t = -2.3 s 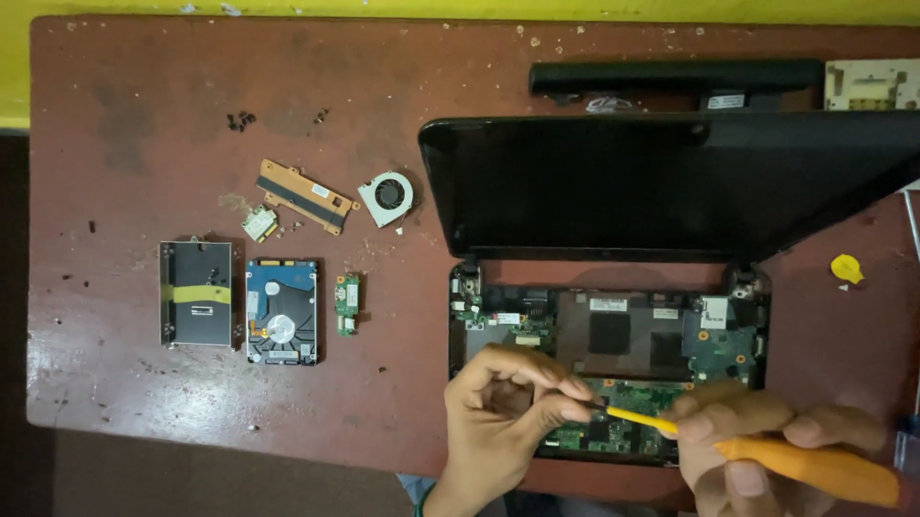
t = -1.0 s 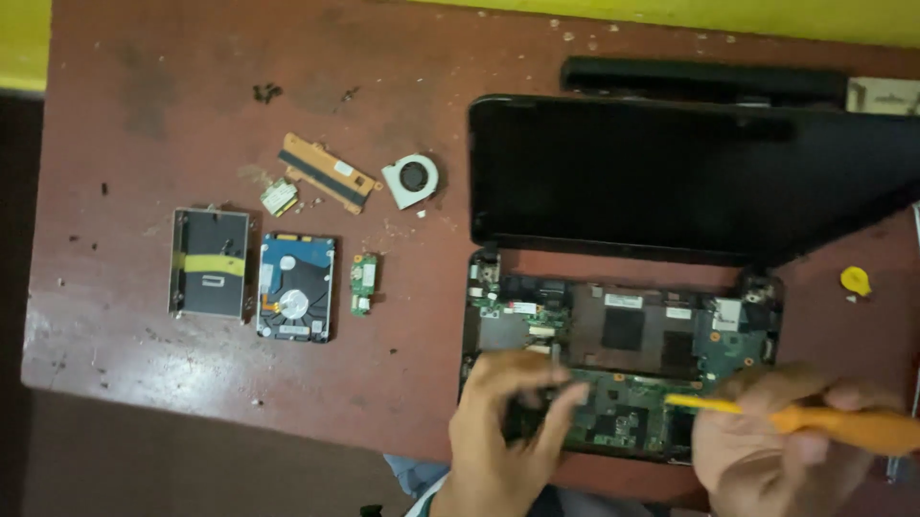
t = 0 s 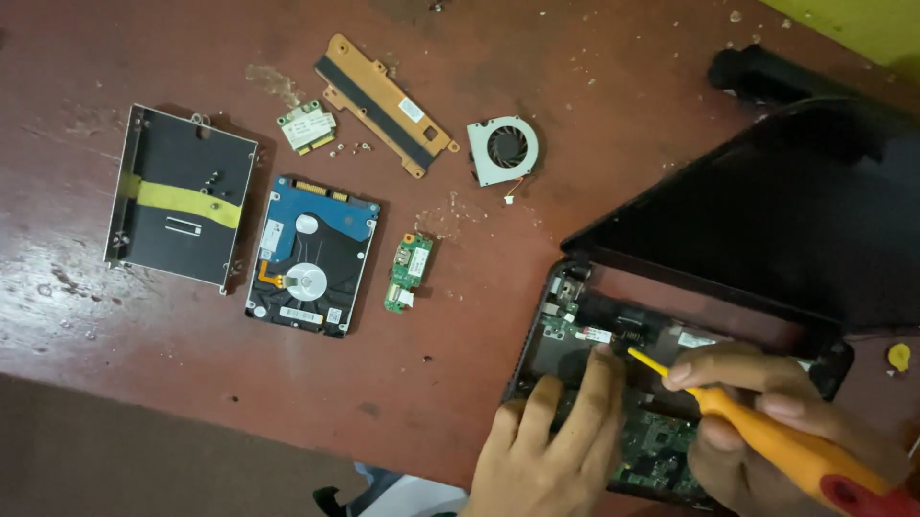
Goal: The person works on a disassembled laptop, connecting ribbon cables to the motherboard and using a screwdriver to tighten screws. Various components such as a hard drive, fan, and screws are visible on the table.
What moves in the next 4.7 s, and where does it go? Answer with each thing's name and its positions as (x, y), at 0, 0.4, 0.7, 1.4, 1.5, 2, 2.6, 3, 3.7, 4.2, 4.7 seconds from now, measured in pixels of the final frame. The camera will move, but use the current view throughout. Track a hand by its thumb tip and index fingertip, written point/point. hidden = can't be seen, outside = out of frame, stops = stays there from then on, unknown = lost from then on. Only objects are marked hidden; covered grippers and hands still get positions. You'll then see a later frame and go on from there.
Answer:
orange screwdriver with red cap: (755, 431) (749, 424) (742, 416) outside outside (808, 509) (818, 486) (834, 503) (817, 485) (751, 462) (789, 471)
left hand: (615, 408)/(617, 360) (613, 412)/(617, 363) (616, 433)/(626, 385) (752, 480)/(761, 435) (725, 463)/(754, 433) (735, 457)/(751, 408) (751, 483)/(750, 415) (750, 489)/(758, 411) (731, 457)/(729, 427) (480, 386)/(507, 362) (437, 420)/(436, 384)
right hand: (715, 415)/(758, 390) (667, 391)/(738, 381) (680, 418)/(752, 405) outside outside outside outside/(834, 485) outside/(832, 515) outside/(818, 482) (692, 503)/(722, 435) (782, 492)/(805, 441)

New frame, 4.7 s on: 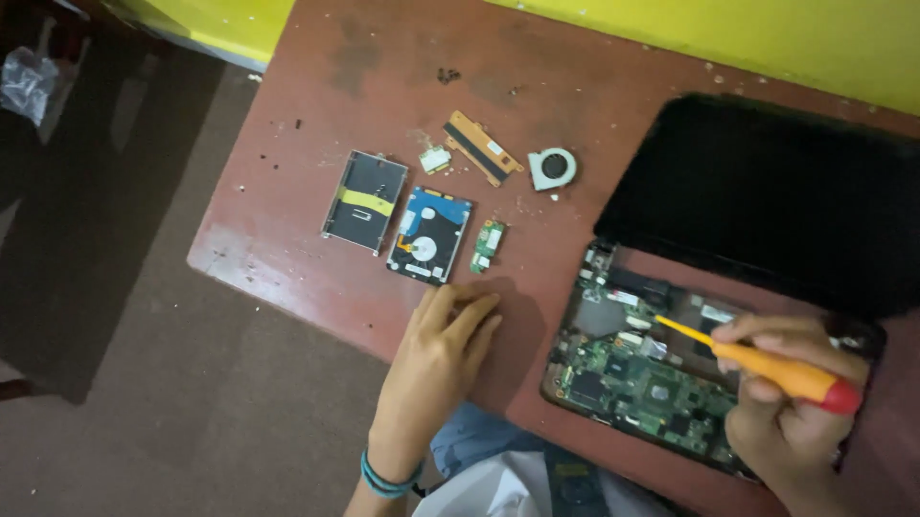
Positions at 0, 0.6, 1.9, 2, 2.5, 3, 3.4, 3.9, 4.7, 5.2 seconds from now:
orange screwdriver with red cap: (762, 363) (811, 335) (815, 397) (816, 401) (804, 401) (809, 370) (764, 367) (747, 358) (683, 311) (733, 351)
tiny black screw: hidden (629, 348) (648, 356) (651, 357) (644, 359) (680, 330) (664, 326) (656, 325) hidden hidden
left hand: (494, 319)/(496, 298) (615, 346)/(604, 344) (646, 362)/(622, 342) (647, 362)/(626, 343) (663, 378)/(644, 329) (648, 357)/(647, 329) (649, 358)/(647, 320) (646, 357)/(647, 316) (667, 336)/(675, 321) (731, 376)/(723, 326)
right hand: (755, 377)/(774, 341) (757, 334)/(821, 317) (787, 404)/(829, 383) (783, 406)/(826, 385) (776, 406)/(809, 379) (765, 366)/(791, 343) (724, 361)/(750, 340) (705, 354)/(725, 334) (712, 366)/(714, 290) (684, 383)/(758, 332)

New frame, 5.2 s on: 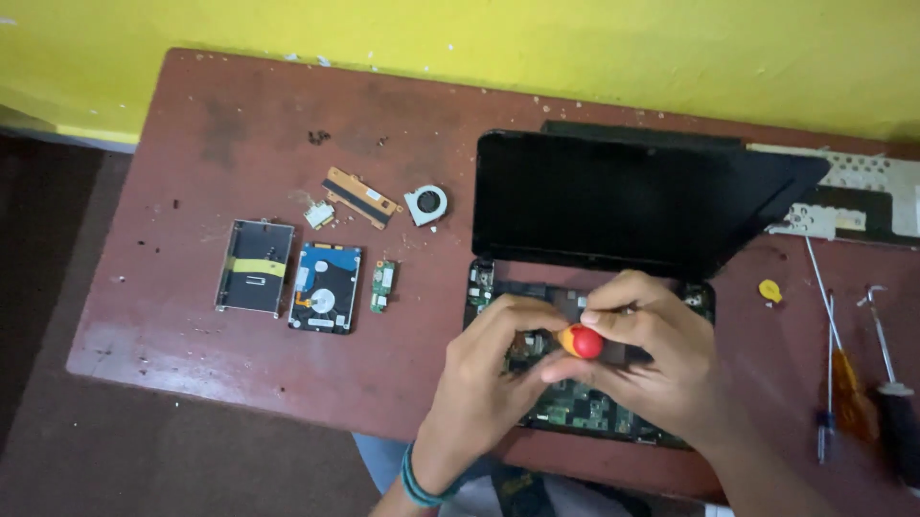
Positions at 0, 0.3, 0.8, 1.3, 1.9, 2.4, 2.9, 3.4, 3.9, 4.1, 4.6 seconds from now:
orange screwdriver with red cap: (578, 340) (568, 334) (568, 336) (588, 323) (576, 338) (579, 333) (557, 350) (723, 397) (702, 398) (717, 401) (748, 390)
left hand: (577, 363)/(563, 322) (571, 355)/(572, 320) (564, 344)/(579, 322) (565, 351)/(553, 312) (567, 358)/(554, 320) (561, 353)/(535, 307) (530, 372)/(506, 344) (431, 350)/(408, 337) (397, 319)/(391, 301) (484, 367)/(469, 335) (489, 378)/(483, 358)
right hand: (551, 378)/(589, 321) (587, 369)/(561, 347) (580, 382)/(551, 352) (588, 361)/(591, 341) (566, 369)/(569, 332) (582, 350)/(550, 318) (587, 357)/(543, 332) (684, 387)/(713, 343) (692, 397)/(719, 342) (708, 402)/(738, 347) (746, 400)/(779, 349)

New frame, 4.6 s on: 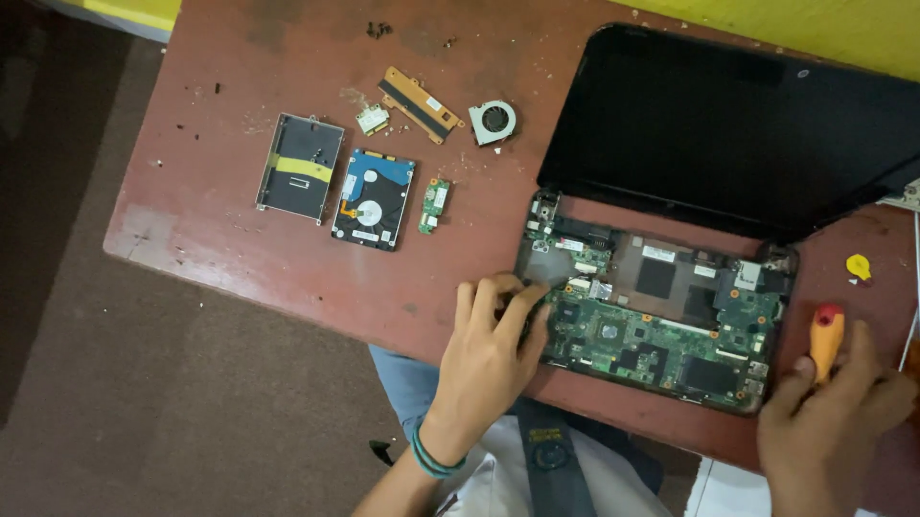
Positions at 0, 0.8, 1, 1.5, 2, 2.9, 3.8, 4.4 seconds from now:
left hand: (546, 310)/(544, 288) (548, 301)/(546, 280) (547, 284)/(537, 286) (561, 283)/(562, 258) (556, 266)/(559, 262) (558, 274)/(555, 264) (557, 274)/(553, 271) (560, 279)/(559, 274)
right hand: (809, 371)/(865, 322) (686, 340)/(669, 329) (685, 341)/(666, 331) (677, 338)/(660, 327) (737, 351)/(721, 347) (809, 374)/(806, 374) (811, 350)/(816, 336) (806, 250)/(807, 254)

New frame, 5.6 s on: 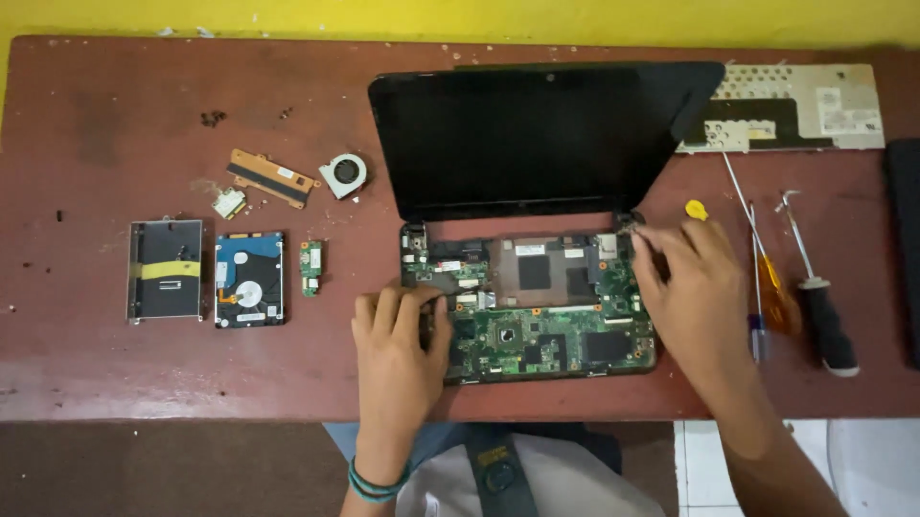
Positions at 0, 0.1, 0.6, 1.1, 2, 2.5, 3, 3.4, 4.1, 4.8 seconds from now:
left hand: (441, 306)/(435, 303) (442, 303)/(433, 296) (602, 279)/(608, 252) (603, 296)/(624, 279) (601, 284)/(621, 273) (609, 290)/(617, 284) (612, 294)/(619, 287) (608, 296)/(622, 294) (622, 293)/(630, 288) (649, 293)/(640, 283)
right hand: (641, 240)/(645, 236) (638, 259)/(642, 253) (648, 296)/(645, 285) (642, 310)/(639, 302) (629, 303)/(640, 295) (639, 304)/(644, 296) (639, 308)/(645, 288) (639, 309)/(645, 289) (648, 312)/(664, 281) (647, 302)/(649, 287)

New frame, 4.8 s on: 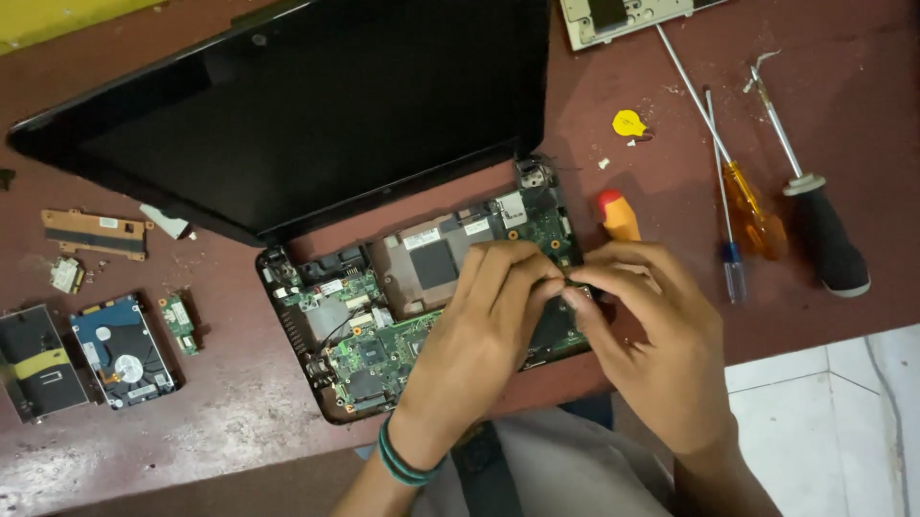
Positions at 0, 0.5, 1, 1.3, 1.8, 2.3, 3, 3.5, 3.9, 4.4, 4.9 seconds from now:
left hand: (560, 289)/(551, 273) (546, 292)/(550, 275) (531, 290)/(540, 276) (537, 289)/(541, 279) (549, 281)/(554, 268) (552, 286)/(558, 271) (551, 290)/(556, 279) (541, 287)/(552, 277) (551, 283)/(561, 267) (516, 295)/(549, 265) (530, 300)/(529, 273)
right hand: (570, 289)/(569, 270) (583, 289)/(571, 295) (587, 289)/(581, 271) (585, 288)/(581, 269) (589, 283)/(584, 271) (592, 286)/(579, 273) (573, 286)/(572, 276) (585, 298)/(591, 271) (584, 305)/(607, 285) (581, 298)/(592, 269) (555, 220)/(552, 211)

